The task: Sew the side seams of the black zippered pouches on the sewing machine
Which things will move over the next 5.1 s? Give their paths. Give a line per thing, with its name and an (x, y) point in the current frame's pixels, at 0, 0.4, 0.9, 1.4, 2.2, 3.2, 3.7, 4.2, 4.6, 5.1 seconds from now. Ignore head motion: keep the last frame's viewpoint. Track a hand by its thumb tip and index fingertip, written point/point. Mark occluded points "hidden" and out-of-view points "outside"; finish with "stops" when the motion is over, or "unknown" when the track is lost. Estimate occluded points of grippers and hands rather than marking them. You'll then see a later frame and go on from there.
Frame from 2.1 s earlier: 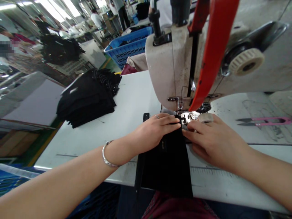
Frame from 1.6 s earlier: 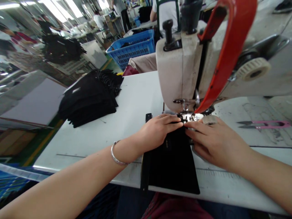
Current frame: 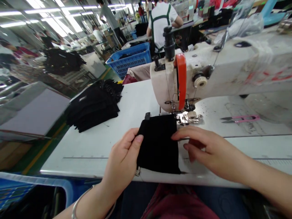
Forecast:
black zippered pouch: (158, 144) (165, 144) (163, 146) (161, 148) (162, 141) stops
left hand: (142, 134)/(147, 130) (145, 161)/(164, 138) (164, 157)/(170, 140) (172, 133)/(179, 127) (174, 165)/(179, 163) (176, 172)/(186, 172) (181, 174)/(185, 173) (177, 173)/(184, 173) (176, 178)/(185, 177) (174, 158)/(182, 145)
right hand: (187, 142)/(171, 137) (181, 142)/(173, 139) (184, 144)/(175, 136) (187, 144)/(177, 139) (187, 176)/(182, 174) (190, 179)/(185, 178) (195, 183)/(190, 181) (193, 181)/(186, 178) (193, 181)/(185, 176) (190, 183)/(182, 178)

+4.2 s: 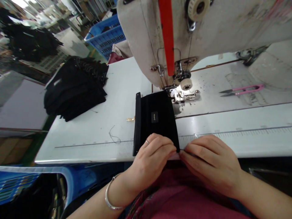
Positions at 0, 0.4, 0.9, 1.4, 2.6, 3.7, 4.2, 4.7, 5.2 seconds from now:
black zippered pouch: (156, 123) (156, 123) (156, 121) (154, 111) (146, 83) (154, 127) (152, 118) (147, 116) (143, 106)
left hand: (172, 151)/(178, 151) (171, 156)/(179, 154) (168, 137)/(176, 124) (166, 140)/(175, 136) (163, 98)/(168, 99) (162, 114)/(171, 106) (166, 113)/(171, 106) (172, 129)/(176, 119) (170, 116)/(172, 108)
right hand: (188, 157)/(181, 154) (188, 157)/(179, 153) (185, 159)/(176, 155) (183, 141)/(174, 138) (177, 108)/(173, 102) (185, 112)/(173, 111) (186, 111)/(172, 108) (184, 114)/(174, 116) (183, 111)/(173, 106)

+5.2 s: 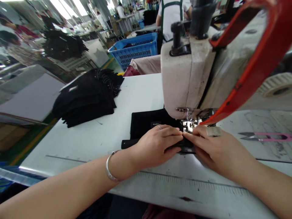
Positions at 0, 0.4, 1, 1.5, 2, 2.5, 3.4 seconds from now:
black zippered pouch: (153, 129) (153, 123) (153, 117) (152, 120) (151, 119) (152, 115) (151, 114)
left hand: (181, 148)/(185, 138) (182, 141)/(184, 131) (180, 135)/(183, 133) (180, 137)/(183, 136) (180, 136)/(184, 137) (180, 128)/(182, 132) (178, 127)/(182, 130)
right hand: (196, 144)/(185, 135) (199, 138)/(192, 132) (191, 139)/(189, 133) (191, 138)/(188, 138) (192, 136)/(187, 140) (195, 131)/(187, 133) (191, 130)/(186, 129)

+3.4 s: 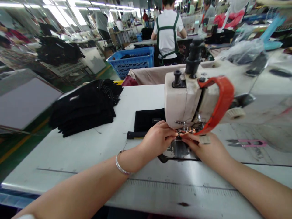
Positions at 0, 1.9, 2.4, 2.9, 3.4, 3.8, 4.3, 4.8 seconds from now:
black zippered pouch: (82, 102) hidden (129, 106) (166, 170) (171, 189) (175, 202) (171, 201) (171, 204)

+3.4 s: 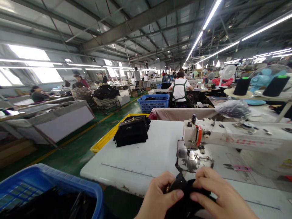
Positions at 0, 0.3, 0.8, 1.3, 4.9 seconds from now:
black zippered pouch: (186, 198) (189, 209) (187, 205) (188, 205) (173, 167)
left hand: (186, 195)/(181, 195) (183, 188)/(179, 182) (179, 182)/(177, 174) (180, 181)/(176, 175) (188, 138)/(186, 139)
right hand: (191, 196)/(191, 196) (196, 189)/(201, 197) (196, 190)/(202, 195) (196, 189)/(204, 198) (190, 170)/(186, 160)

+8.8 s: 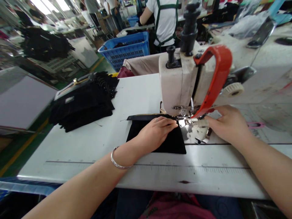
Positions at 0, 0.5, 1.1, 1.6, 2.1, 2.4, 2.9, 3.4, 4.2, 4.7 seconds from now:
black zippered pouch: (156, 134) (156, 132) (155, 132) (155, 133) (153, 127) (153, 125) (154, 125) (154, 124) stops
left hand: (168, 131)/(179, 125) (172, 134)/(179, 125) (165, 133)/(173, 128) (172, 141)/(182, 132) (170, 134)/(178, 127) (177, 139)/(180, 134) (178, 141)/(182, 140) (179, 141)/(182, 141) (170, 134)/(179, 138) (174, 134)/(176, 136)

